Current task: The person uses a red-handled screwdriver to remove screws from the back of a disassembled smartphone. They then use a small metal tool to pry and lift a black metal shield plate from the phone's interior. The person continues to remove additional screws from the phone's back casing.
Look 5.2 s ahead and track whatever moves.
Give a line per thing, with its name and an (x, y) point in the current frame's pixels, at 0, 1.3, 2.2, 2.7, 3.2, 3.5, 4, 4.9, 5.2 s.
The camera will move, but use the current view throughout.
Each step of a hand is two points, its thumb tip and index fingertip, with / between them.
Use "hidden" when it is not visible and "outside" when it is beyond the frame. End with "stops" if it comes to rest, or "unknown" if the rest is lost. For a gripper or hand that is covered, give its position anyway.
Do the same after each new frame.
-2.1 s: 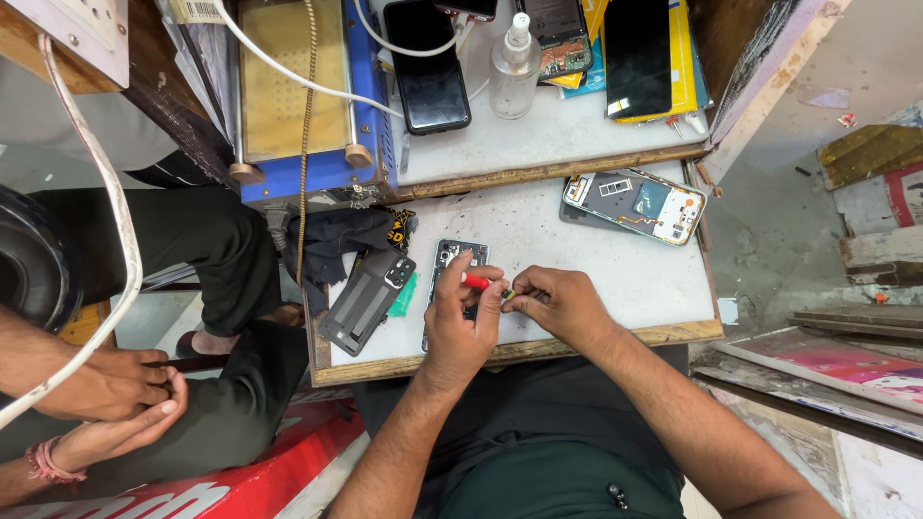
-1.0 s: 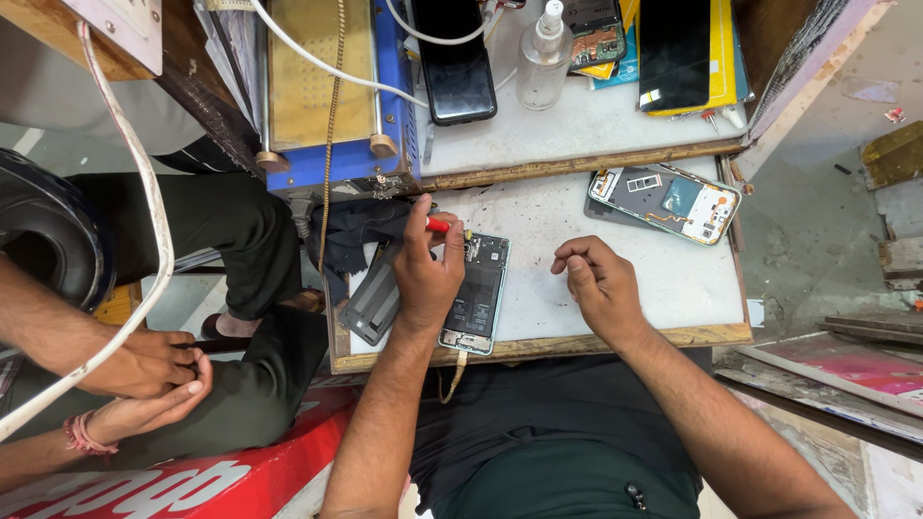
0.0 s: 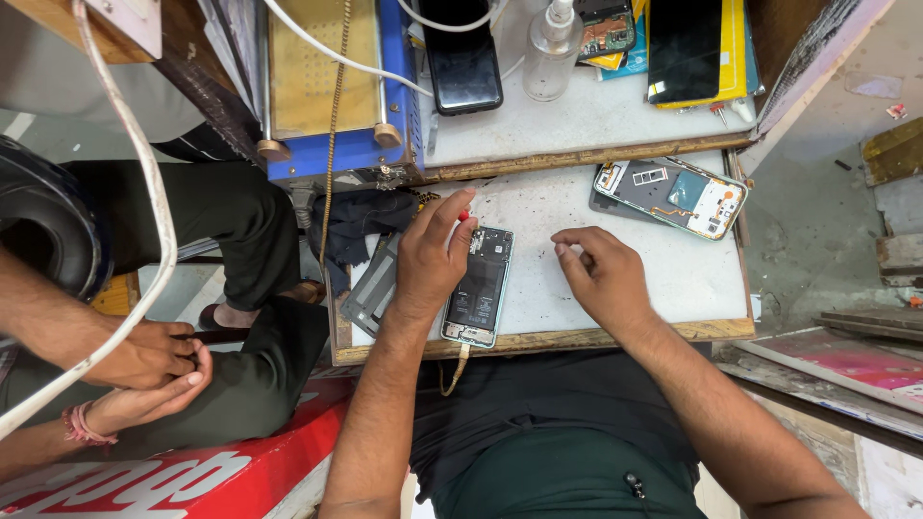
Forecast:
red-handled screwdriver: (464, 216) (452, 214) (449, 218) (482, 239) (490, 247) (504, 255) (503, 257) (439, 218) (442, 218)
left hand: (474, 221)/(470, 188) (476, 214)/(444, 190) (473, 218)/(439, 193) (494, 237)/(456, 204) (511, 253)/(471, 218) (526, 262)/(491, 230) (528, 264)/(490, 233) (462, 216)/(427, 191) (465, 216)/(432, 191)
right hand: (561, 250)/(558, 243) (541, 262)/(538, 250) (542, 263)/(539, 252) (540, 273)/(541, 250) (543, 274)/(546, 264) (542, 274)/(548, 266) (543, 273)/(549, 265) (538, 273)/(539, 248) (539, 271)/(539, 251)

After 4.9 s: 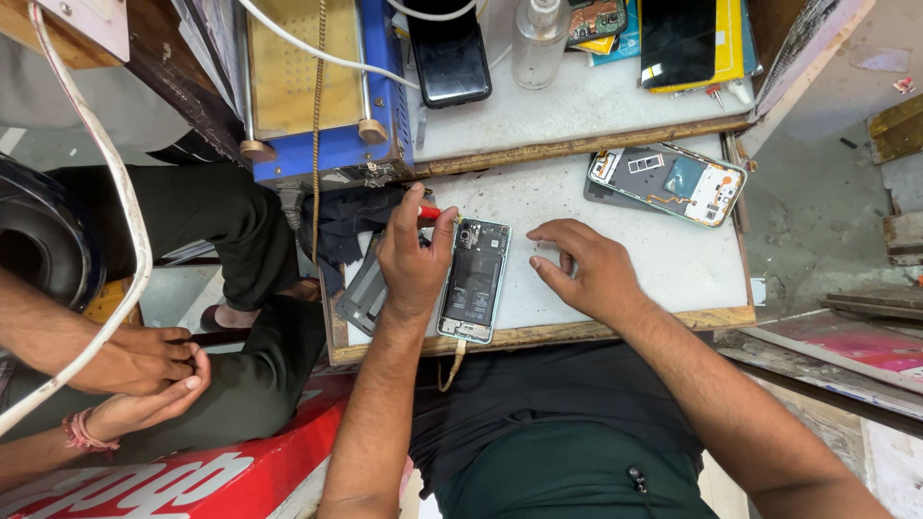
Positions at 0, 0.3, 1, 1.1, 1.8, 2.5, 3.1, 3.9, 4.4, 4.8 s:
red-handled screwdriver: (431, 213) (435, 213) (458, 199) stops
left hand: (455, 210)/(418, 186) (459, 210)/(423, 186) (468, 210)/(461, 170) (470, 208)/(460, 171) (469, 203)/(466, 170) (467, 206)/(459, 169) (466, 207)/(473, 175) (472, 210)/(468, 171) stops
right hand: (535, 265)/(535, 240) (536, 263)/(535, 243) (467, 270)/(475, 239) (467, 271)/(476, 240) (468, 271)/(479, 239) (467, 272)/(477, 242) (470, 268)/(475, 239) (494, 314)/(491, 281) stops

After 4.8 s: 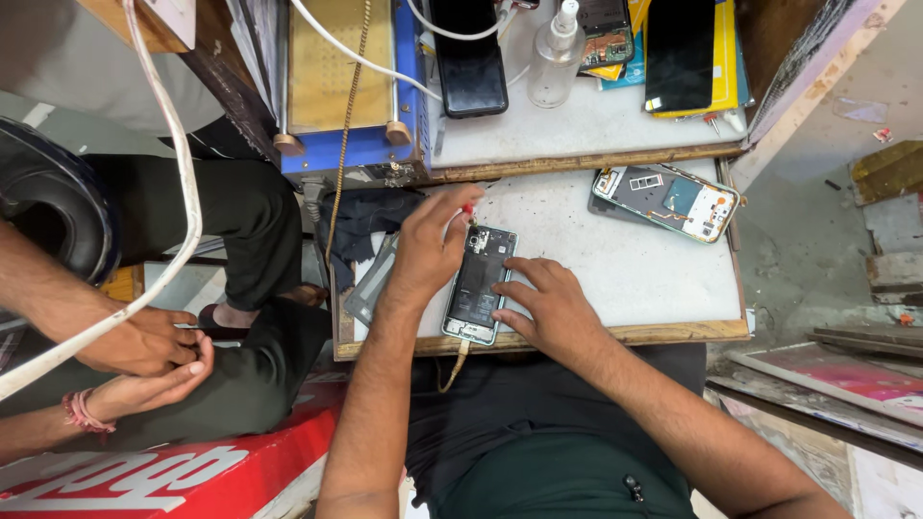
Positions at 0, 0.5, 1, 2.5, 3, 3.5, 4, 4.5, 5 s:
red-handled screwdriver: (469, 211) (461, 205) (462, 205) (483, 275) (502, 267) (486, 254) (466, 227) (490, 224) (503, 233)
opened smartphone with exposed black battery: (480, 285) (480, 285) (480, 285) (522, 277) (529, 279) (515, 283) (513, 279) (518, 276) (521, 281)
left hand: (466, 215)/(476, 184) (469, 212)/(471, 182) (471, 211)/(461, 173) (505, 284)/(492, 265) (520, 272)/(507, 261) (512, 261)/(498, 252) (483, 230)/(474, 211) (511, 227)/(470, 188) (522, 237)/(490, 200)
right hand: (497, 318)/(497, 288) (496, 319)/(497, 288) (496, 321)/(497, 288) (534, 266)/(524, 238) (535, 264)/(521, 254) (536, 257)/(517, 235) (536, 250)/(517, 235) stops

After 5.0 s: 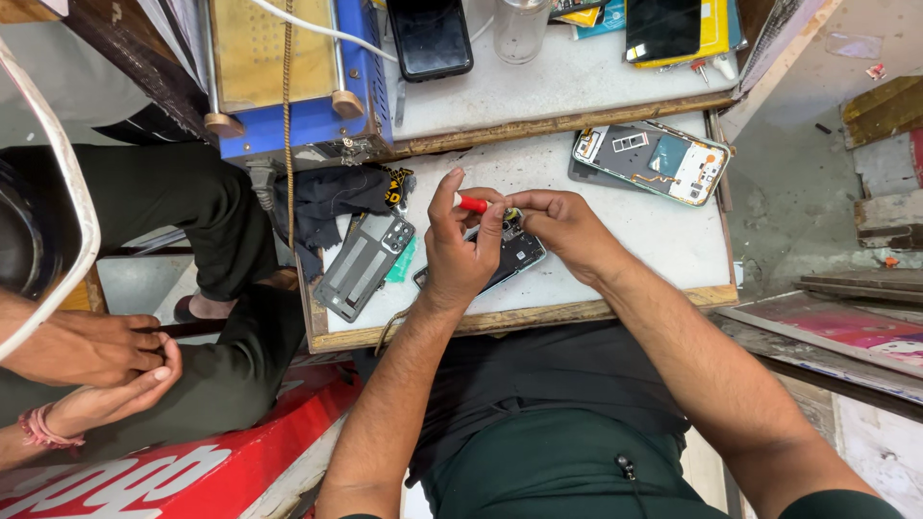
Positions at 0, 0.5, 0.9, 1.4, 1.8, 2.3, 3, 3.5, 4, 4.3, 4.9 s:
red-handled screwdriver: (477, 206) (479, 203) (485, 207) (486, 211) (408, 204) (464, 254) (448, 262) (411, 251) (405, 276) stops
small thin metal pry blade: hidden hidden hidden hidden hidden hidden hidden hidden (306, 153) (325, 149) (408, 183)
left hand: (499, 209)/(460, 171) (500, 207)/(464, 176) (503, 208)/(477, 186) (507, 207)/(482, 189) (436, 204)/(409, 166) (480, 267)/(457, 253) (483, 256)/(473, 256) (395, 240)/(379, 226) (315, 149)/(298, 147) (321, 165)/(306, 140) (446, 212)/(462, 191)
right hand: (522, 222)/(499, 206) (534, 239)/(503, 202) (533, 240)/(506, 204) (530, 233)/(502, 197) (525, 223)/(501, 201) (537, 231)/(512, 224) (508, 196)/(495, 171) (482, 213)/(476, 187) (485, 220)/(479, 191) stops

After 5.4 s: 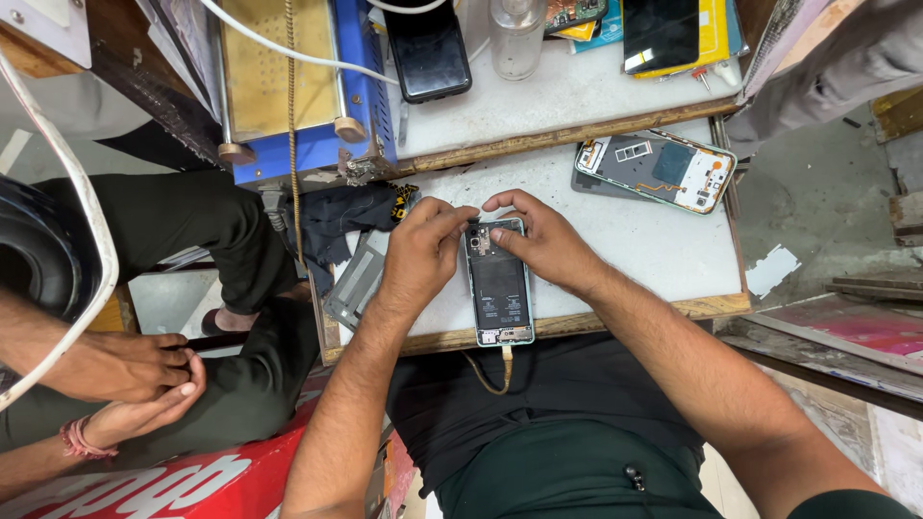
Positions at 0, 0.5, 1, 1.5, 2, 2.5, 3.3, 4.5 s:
red-handled screwdriver: (406, 294) (406, 294) (406, 294) (406, 294) (406, 294) (406, 294) (422, 250) (467, 209)
opened smartphone with exposed black battery: (500, 283) (513, 285) (521, 293) (518, 288) (524, 289) (510, 273) (496, 279) (491, 281)
small thin metal pry blade: (473, 221) (489, 228) (499, 230) (486, 227) (498, 223) (335, 161) hidden hidden
left hand: (459, 226)/(474, 209) (468, 242)/(485, 223) (476, 244)/(488, 225) (476, 232)/(479, 218) (489, 231)/(492, 216) (337, 173)/(321, 173) (446, 244)/(416, 215) (486, 210)/(463, 177)
right hand: (494, 236)/(485, 209) (499, 234)/(503, 210) (505, 235)/(516, 215) (503, 230)/(513, 213) (512, 231)/(521, 213) (515, 209)/(529, 198) (512, 227)/(515, 218) (516, 255)/(510, 219)

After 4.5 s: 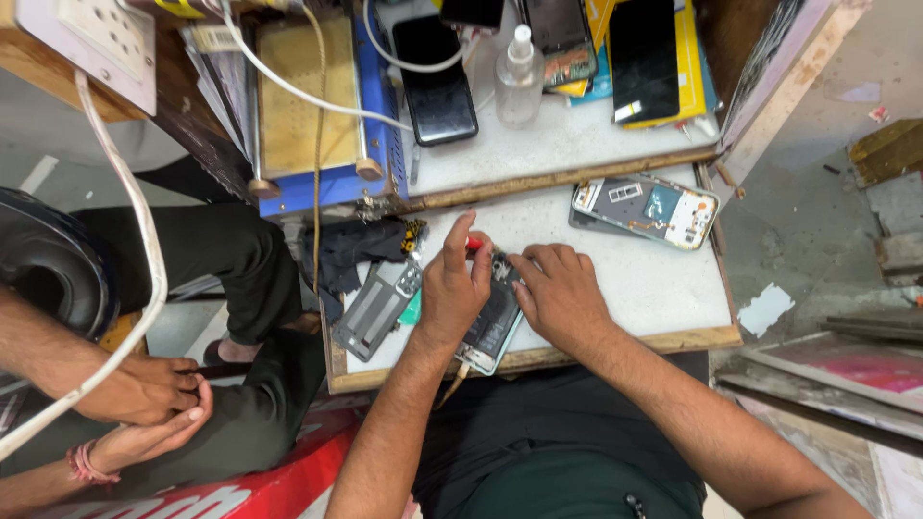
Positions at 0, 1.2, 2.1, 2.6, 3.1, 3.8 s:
red-handled screwdriver: (475, 244) (488, 236) (480, 286) (476, 310) (461, 295) (485, 247)
left hand: (489, 245)/(469, 215) (503, 241)/(505, 209) (498, 242)/(511, 211) (492, 337)/(466, 290) (475, 305)/(462, 278) (500, 251)/(466, 219)
right hand: (517, 288)/(511, 255) (518, 285)/(515, 257) (518, 287)/(518, 250) (527, 281)/(526, 265) (536, 290)/(527, 254) (542, 324)/(516, 260)

